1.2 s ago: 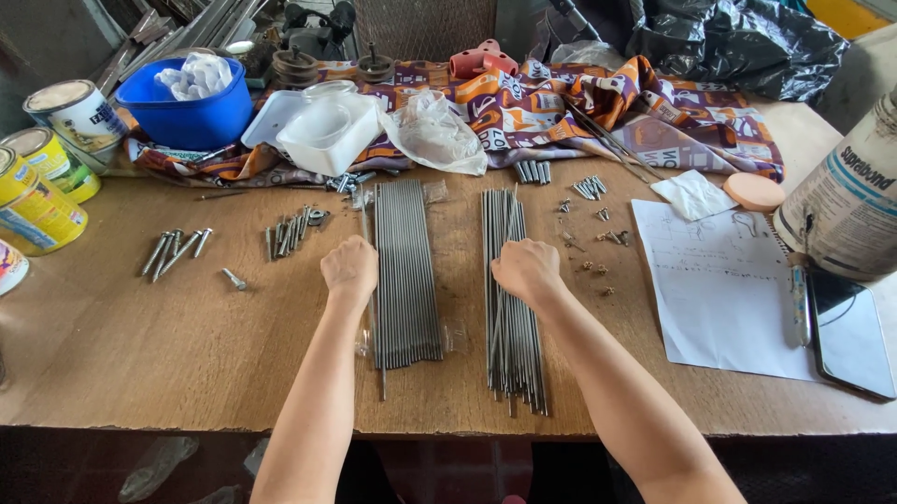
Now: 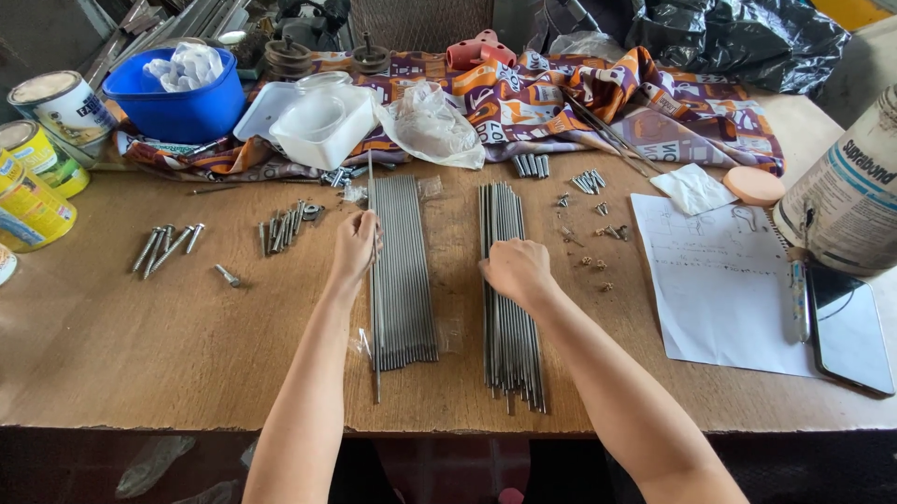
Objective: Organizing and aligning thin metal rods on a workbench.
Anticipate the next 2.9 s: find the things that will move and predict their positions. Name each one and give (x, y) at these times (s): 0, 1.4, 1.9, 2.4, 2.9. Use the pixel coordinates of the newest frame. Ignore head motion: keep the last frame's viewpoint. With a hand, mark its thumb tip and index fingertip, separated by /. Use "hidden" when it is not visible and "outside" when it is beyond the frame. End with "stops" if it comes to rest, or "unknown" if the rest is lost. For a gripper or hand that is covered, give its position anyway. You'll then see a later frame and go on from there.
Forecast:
thin metal rod: (373, 269) (461, 281) stops
left hand: (372, 218)/(379, 231) (418, 236)/(413, 248) (376, 243)/(367, 252) (372, 243)/(367, 254) (369, 229)/(372, 245)
right hand: (493, 260)/(502, 278) (459, 248)/(471, 272) (496, 255)/(505, 279) (414, 303)/(403, 280) (395, 321)/(384, 291)

